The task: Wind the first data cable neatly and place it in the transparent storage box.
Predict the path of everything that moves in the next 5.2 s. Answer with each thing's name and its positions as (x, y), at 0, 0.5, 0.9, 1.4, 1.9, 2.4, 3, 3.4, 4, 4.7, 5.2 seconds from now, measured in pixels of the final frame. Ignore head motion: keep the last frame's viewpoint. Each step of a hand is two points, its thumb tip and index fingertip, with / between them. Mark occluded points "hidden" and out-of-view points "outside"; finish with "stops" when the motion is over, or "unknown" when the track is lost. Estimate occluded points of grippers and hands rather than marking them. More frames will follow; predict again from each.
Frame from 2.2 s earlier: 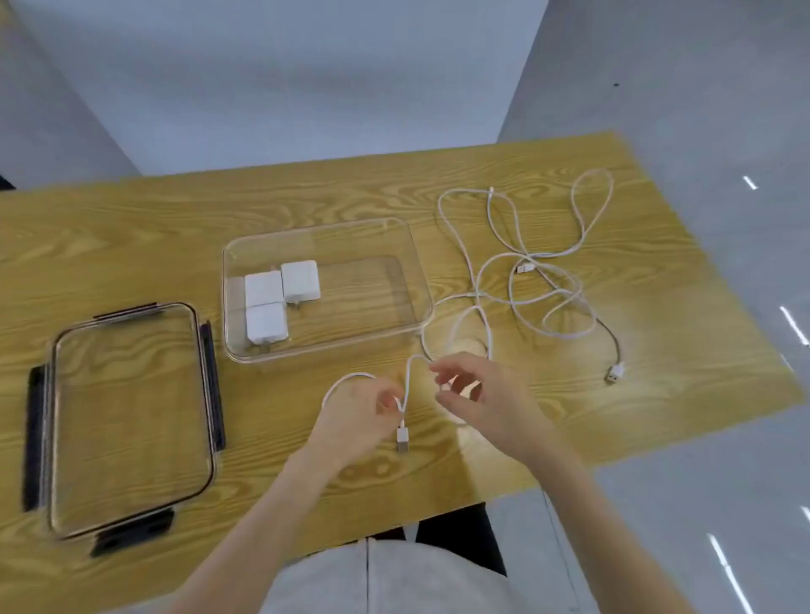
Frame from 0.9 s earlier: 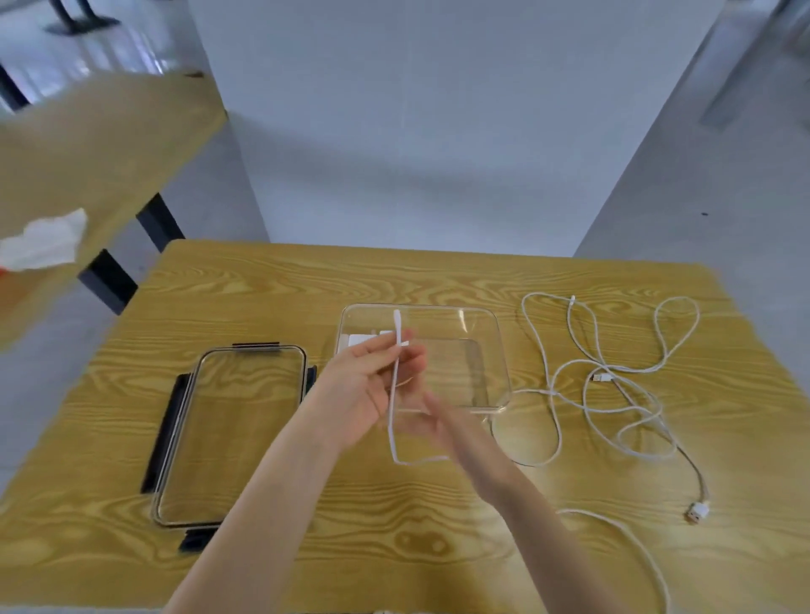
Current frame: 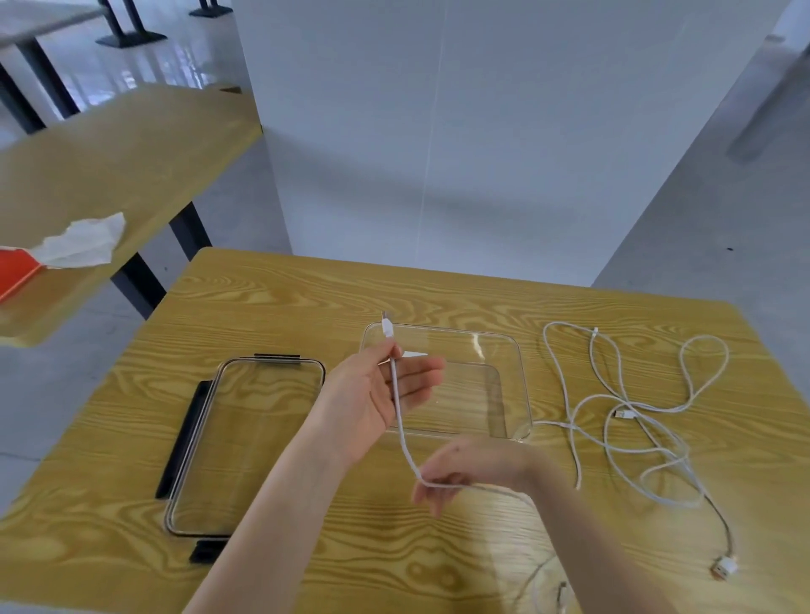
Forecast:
white data cable: (424, 481) (470, 358) (427, 429) (419, 420) (427, 409) (419, 395) (403, 396) (437, 405) (443, 378) (409, 354) (419, 378)
left hand: (397, 337)/(406, 355) (429, 373)/(453, 384) (420, 362)/(447, 368) (389, 342)/(425, 342) (425, 371)/(451, 379) (410, 354)/(433, 352) (390, 336)/(416, 336) (447, 381)/(467, 391) (443, 379)/(456, 409) (417, 351)/(434, 352) (415, 348)/(433, 348)
right hand: (412, 472)/(410, 501) (461, 347)/(442, 367) (405, 417)/(416, 452) (431, 489)/(460, 504) (475, 393)/(502, 416) (424, 398)/(415, 428) (429, 440)/(447, 484) (455, 395)/(459, 395) (468, 371)/(442, 351) (421, 403)/(398, 370) (434, 430)/(428, 444)

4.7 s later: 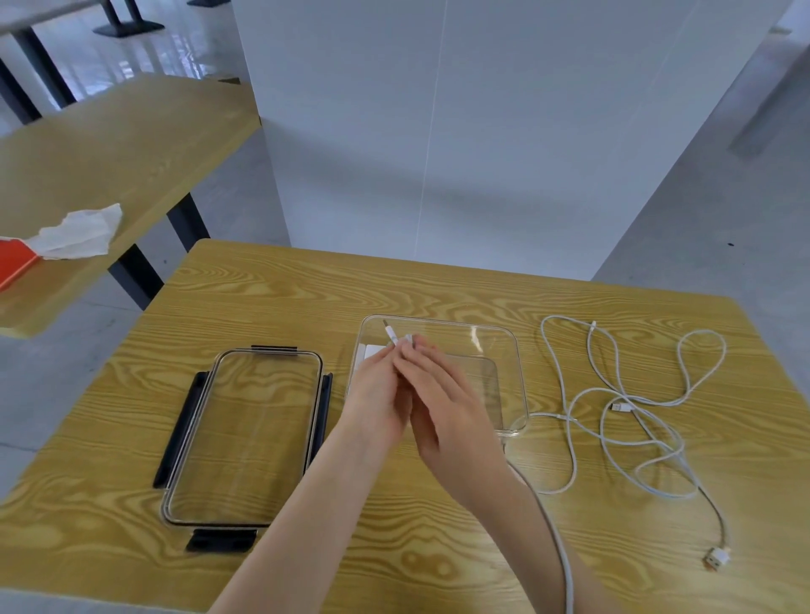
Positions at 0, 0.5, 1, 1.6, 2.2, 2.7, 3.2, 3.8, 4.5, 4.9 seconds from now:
white data cable: (405, 344) (415, 369) (400, 359) (411, 353) (426, 354) (401, 333) (452, 385) (417, 369) (437, 380) (439, 388)
left hand: (413, 342)/(430, 342) (411, 339)/(429, 338) (389, 316)/(408, 311) (416, 326)/(444, 323) (434, 336)/(452, 344) (388, 298)/(407, 289) (464, 376)/(485, 374) (418, 349)/(438, 353) (407, 352)/(430, 357) (415, 353)/(436, 362)
right hand: (416, 393)/(394, 361) (430, 421)/(424, 435) (434, 416)/(454, 464) (474, 349)/(481, 361) (453, 353)/(425, 322) (441, 395)/(423, 411) (452, 362)/(450, 355) (442, 349)/(419, 336) (434, 372)/(445, 341) (430, 357)/(460, 352)

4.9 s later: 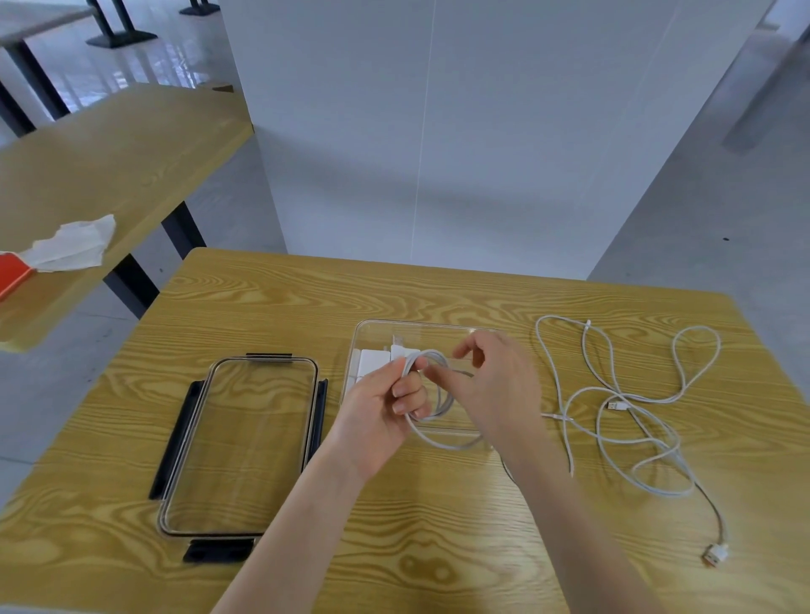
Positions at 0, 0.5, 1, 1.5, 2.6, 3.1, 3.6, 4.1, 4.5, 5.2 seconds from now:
white data cable: (432, 392) (440, 397) (444, 392) (427, 375) (449, 394) (452, 408) (483, 406) (461, 378) (456, 373) (456, 370)
left hand: (406, 358)/(427, 366) (415, 358)/(434, 367) (420, 360)/(438, 367) (400, 352)/(421, 355) (431, 360)/(439, 385) (428, 371)/(441, 393) (467, 370)/(488, 388) (460, 363)/(467, 374) (437, 359)/(447, 380) (451, 352)/(454, 352)
right hand: (422, 361)/(451, 355) (429, 376)/(415, 374) (455, 370)/(459, 358) (481, 332)/(468, 314) (440, 380)/(437, 379) (448, 378)/(442, 376) (493, 368)/(477, 379) (479, 366)/(469, 355) (481, 372)/(475, 353) (477, 362)/(469, 352)

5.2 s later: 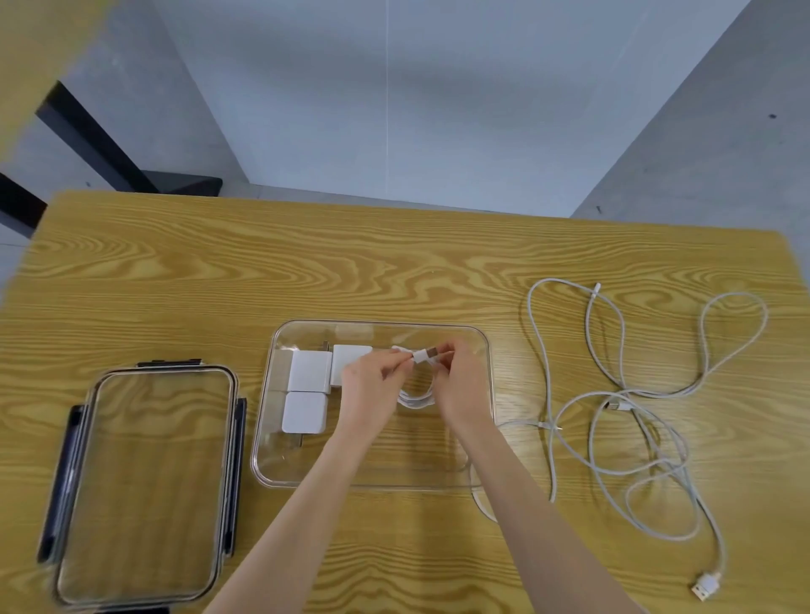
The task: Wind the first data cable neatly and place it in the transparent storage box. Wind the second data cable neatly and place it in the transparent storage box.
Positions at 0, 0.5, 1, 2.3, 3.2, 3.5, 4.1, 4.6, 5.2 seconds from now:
white data cable: (416, 379) (413, 375) (422, 381) (424, 371) (438, 376) stops
white data cable: (559, 437) (559, 437) (559, 437) (559, 437) (559, 437) (559, 437) (612, 439) (679, 416) (722, 354)
white data cable: (639, 392) (639, 392) (639, 392) (639, 392) (639, 392) (639, 392) (639, 392) (639, 392) (665, 385)
left hand: (409, 359)/(414, 354) (404, 375)/(403, 371) (412, 370)/(403, 353) (417, 370)/(430, 367) (591, 414)/(596, 408) (689, 510)/(689, 485) (656, 489)/(656, 452) (704, 436)/(697, 444) (658, 343)/(719, 411)
right hand: (444, 366)/(435, 350) (438, 357)/(434, 341) (446, 365)/(433, 346) (448, 366)/(441, 348) (640, 419)/(637, 407) (781, 526)/(764, 506) (699, 497)/(690, 494) (727, 489)/(716, 477) (783, 506)/(765, 490)

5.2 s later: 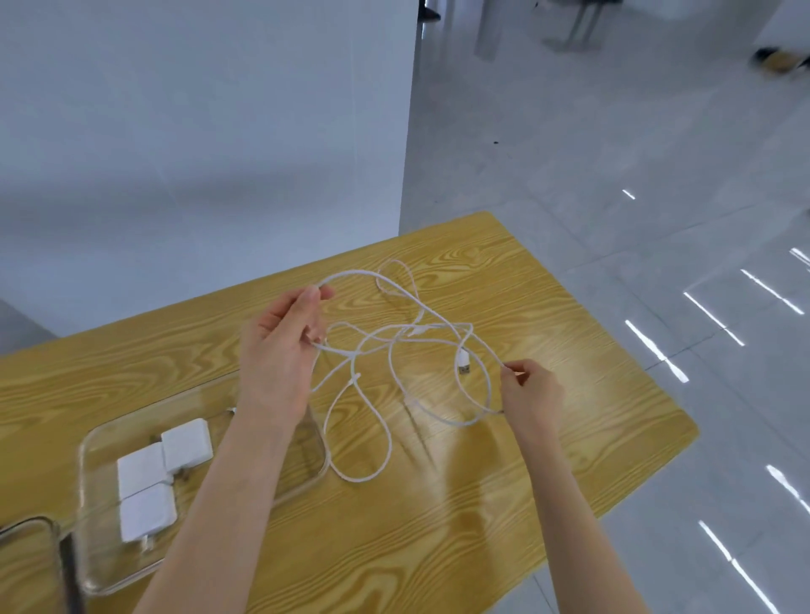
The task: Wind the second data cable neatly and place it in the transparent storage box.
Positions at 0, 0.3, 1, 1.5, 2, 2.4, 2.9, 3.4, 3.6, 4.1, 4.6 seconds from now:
white data cable: (399, 289) (418, 335) (415, 304) (401, 285) (402, 321) (256, 354) (161, 452) (195, 539) (200, 531) (163, 549) (127, 469)
white data cable: (418, 329) (422, 338) (396, 380) stops
left hand: (316, 293)/(328, 309) (372, 351)/(388, 360) (443, 398)/(432, 385) (347, 323)/(345, 336) (365, 289)/(383, 312) (261, 385)/(273, 441) (181, 545)/(185, 506) (119, 469)/(143, 486) (126, 465)/(149, 487) (49, 544)/(70, 548) outside/(70, 409)
right hand: (510, 367)/(504, 365) (508, 375)/(501, 372) (511, 310)/(502, 306) (546, 296)/(541, 298) (441, 335)/(440, 328) (385, 348)/(391, 403) (270, 412)/(263, 443) (134, 484)/(128, 520) (171, 450)/(158, 488) (300, 352)/(272, 355) (104, 504)/(77, 522)

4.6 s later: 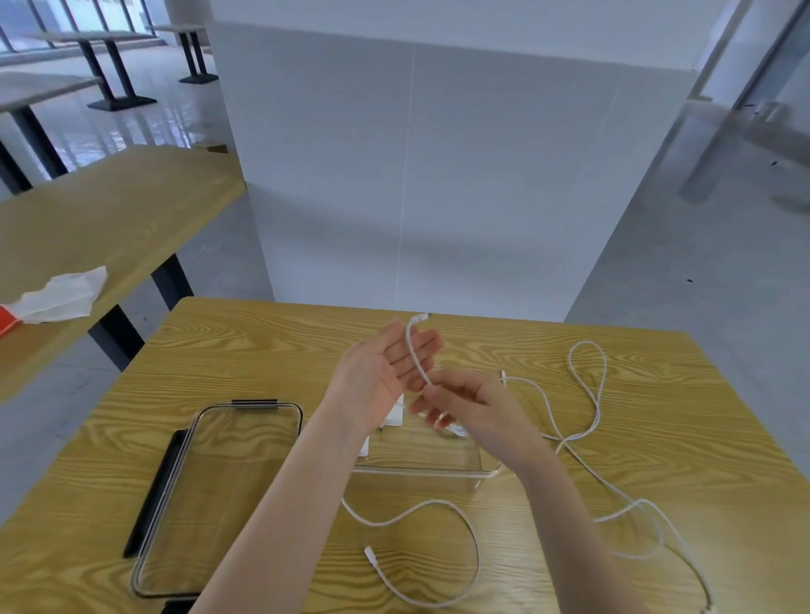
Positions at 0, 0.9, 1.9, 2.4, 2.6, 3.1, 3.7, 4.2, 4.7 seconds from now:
white data cable: (428, 380) (425, 441) (437, 447) (410, 391) (413, 400) (421, 397) (401, 384) (429, 406) (418, 384)
left hand: (405, 322)/(431, 328) (419, 328)/(450, 340) (417, 358)/(447, 360) (378, 309)/(399, 311) (408, 340)/(431, 345) (421, 370)/(445, 387) (389, 337)/(408, 339) (434, 370)/(452, 380) (416, 361)/(435, 381)
right hand: (424, 389)/(410, 391) (445, 372)/(472, 402) (413, 375)/(432, 414) (425, 401)/(443, 460) (424, 397)/(464, 429) (428, 366)/(434, 398) (424, 410)/(438, 459) (445, 365)/(450, 384) (439, 375)/(422, 400)

